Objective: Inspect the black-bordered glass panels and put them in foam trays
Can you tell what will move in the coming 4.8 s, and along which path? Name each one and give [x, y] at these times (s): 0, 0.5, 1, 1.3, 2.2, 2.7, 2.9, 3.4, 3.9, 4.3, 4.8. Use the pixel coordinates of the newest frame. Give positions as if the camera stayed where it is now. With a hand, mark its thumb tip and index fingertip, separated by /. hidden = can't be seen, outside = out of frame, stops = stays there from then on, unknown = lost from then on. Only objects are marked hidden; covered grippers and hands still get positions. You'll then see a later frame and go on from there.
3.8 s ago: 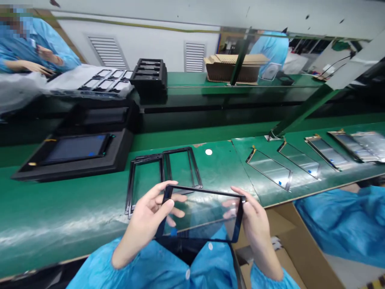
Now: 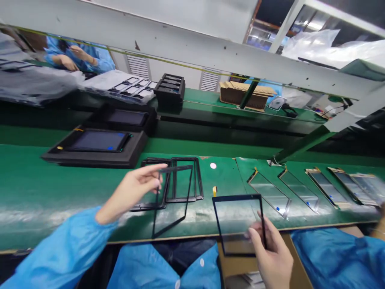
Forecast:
black-bordered glass panel: [241, 225] [209, 233] [205, 225] [204, 225] [205, 225] [204, 224] [204, 224] [199, 237] [199, 238] [195, 227] [195, 225]
black plastic bezel frame: [173, 199] [199, 209] [203, 221] [203, 223] [204, 224] [203, 223] [203, 223] [199, 237] [199, 238] [195, 227] [195, 225]
left hand: [163, 181]/[166, 167] [185, 195]/[189, 181] [188, 200]/[190, 184] [188, 198]/[189, 182] [188, 199]/[189, 184] [187, 198]/[188, 183] [188, 198]/[188, 183] [186, 210]/[189, 197] [187, 213]/[192, 199] [186, 206]/[187, 195] [180, 203]/[174, 194]
right hand: [249, 229]/[253, 216] [220, 221]/[226, 204] [216, 222]/[225, 203] [214, 221]/[224, 201] [215, 221]/[223, 202] [214, 221]/[223, 201] [213, 222]/[222, 202] [226, 205]/[222, 199] [220, 205]/[217, 205] [228, 208]/[217, 214] [235, 208]/[228, 224]

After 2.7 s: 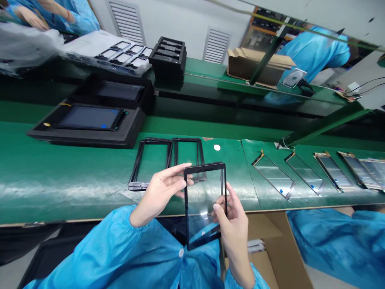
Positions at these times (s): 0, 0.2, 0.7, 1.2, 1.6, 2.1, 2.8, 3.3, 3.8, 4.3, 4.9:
black-bordered glass panel: [206, 206] [206, 205] [202, 219] [202, 221] [197, 209] [198, 208] [197, 212] [194, 215] [195, 221] [201, 223] [202, 206]
black plastic bezel frame: [206, 205] [206, 204] [201, 219] [199, 220] [196, 209] [195, 208] [194, 212] [192, 215] [192, 221] [197, 223] [199, 207]
left hand: [189, 181]/[189, 164] [190, 180]/[190, 165] [187, 193]/[191, 179] [189, 196]/[194, 182] [188, 189]/[189, 177] [181, 186]/[174, 176] [193, 193]/[199, 189] [202, 198]/[213, 191] [197, 191]/[200, 190] [198, 212]/[210, 192] [183, 182]/[184, 166]
right hand: [217, 202]/[227, 183] [216, 203]/[226, 184] [231, 188]/[226, 182] [226, 189]/[222, 188] [233, 192]/[221, 196] [241, 192]/[231, 206] [232, 203]/[227, 197] [224, 201]/[215, 187] [233, 193]/[218, 207] [215, 198]/[207, 205] [238, 196]/[233, 194]

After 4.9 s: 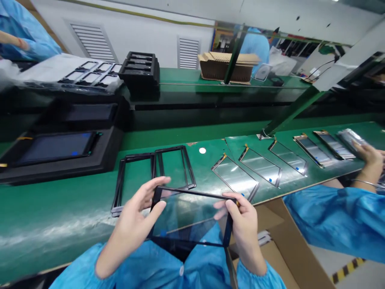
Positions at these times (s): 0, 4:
black-bordered glass panel: [190, 218] [68, 150]
black plastic bezel frame: [190, 218] [68, 150]

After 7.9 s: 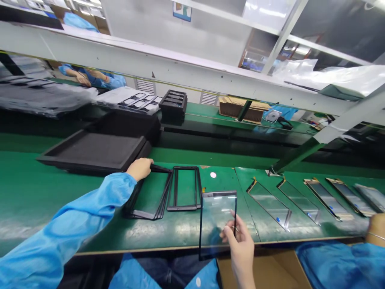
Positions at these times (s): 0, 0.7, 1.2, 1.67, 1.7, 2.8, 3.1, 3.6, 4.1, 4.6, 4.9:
black-bordered glass panel: [218, 224] [197, 233] [199, 230] [200, 232] [200, 232] [198, 245] [199, 246] [195, 235] [197, 232] [192, 243] [193, 243]
black plastic bezel frame: [150, 192] [194, 224] [197, 228] [200, 233] [200, 232] [197, 247] [198, 249] [194, 237] [195, 234] [192, 246] [192, 246]
left hand: [155, 167]/[154, 163] [179, 203]/[182, 190] [181, 206]/[184, 192] [184, 206]/[186, 191] [184, 206]/[186, 191] [184, 217]/[186, 205] [183, 218]/[185, 206] [184, 212]/[183, 201] [180, 212]/[173, 202] [193, 221]/[196, 221] [197, 222]/[199, 220]
right hand: [228, 224]/[231, 213] [208, 228]/[215, 211] [210, 229]/[220, 211] [211, 231]/[220, 214] [211, 230]/[220, 214] [222, 215]/[219, 211] [222, 215]/[219, 213] [230, 220]/[220, 231] [236, 217]/[227, 224] [225, 228]/[224, 227] [222, 227]/[221, 226]

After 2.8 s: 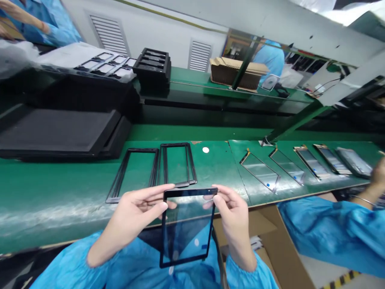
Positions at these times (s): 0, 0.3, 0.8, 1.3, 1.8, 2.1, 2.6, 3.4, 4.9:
black-bordered glass panel: [188, 226] [189, 227] [186, 216] [186, 213] [183, 225] [183, 225] [183, 222] [191, 228] [50, 119]
black plastic bezel frame: [188, 226] [189, 227] [186, 216] [186, 213] [183, 225] [183, 225] [183, 222] [191, 228] [50, 119]
left hand: [171, 200]/[174, 185] [171, 201]/[173, 187] [172, 194]/[171, 182] [166, 195]/[159, 184] [182, 202]/[186, 200] [186, 203]/[189, 199] [190, 202]/[200, 200] [186, 217]/[194, 190] outside
right hand: [214, 192]/[211, 188] [215, 193]/[211, 190] [223, 195]/[213, 205] [230, 193]/[220, 199] [218, 204]/[217, 202] [215, 203]/[214, 202] [210, 202]/[202, 191] [200, 200]/[194, 210] [224, 192]/[219, 185]

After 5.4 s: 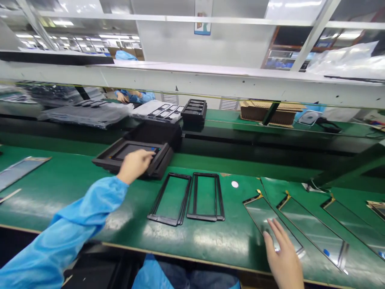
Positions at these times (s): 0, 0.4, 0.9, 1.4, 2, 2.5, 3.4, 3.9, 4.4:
black-bordered glass panel: [272, 226] [268, 244] [267, 254] [234, 263] [230, 248] [228, 248] [227, 264] [223, 264] [221, 247]
black plastic bezel frame: [170, 198] [167, 198] [209, 222] [222, 224] [227, 244] [227, 247] [224, 267] [220, 267] [217, 250]
left hand: [155, 159]/[154, 154] [173, 174]/[171, 170] [194, 198]/[197, 186] [206, 214]/[214, 201] [212, 217]/[214, 201] [211, 214]/[212, 199] [210, 231]/[211, 217] [217, 241]/[225, 224] [204, 220]/[198, 210]
right hand: [262, 231]/[263, 221] [262, 271]/[260, 247] [282, 255]/[281, 242] [250, 248]/[252, 229] [245, 250]/[252, 230] [239, 246]/[249, 228] [252, 234]/[247, 228] [239, 242]/[232, 240] [265, 238]/[256, 252]

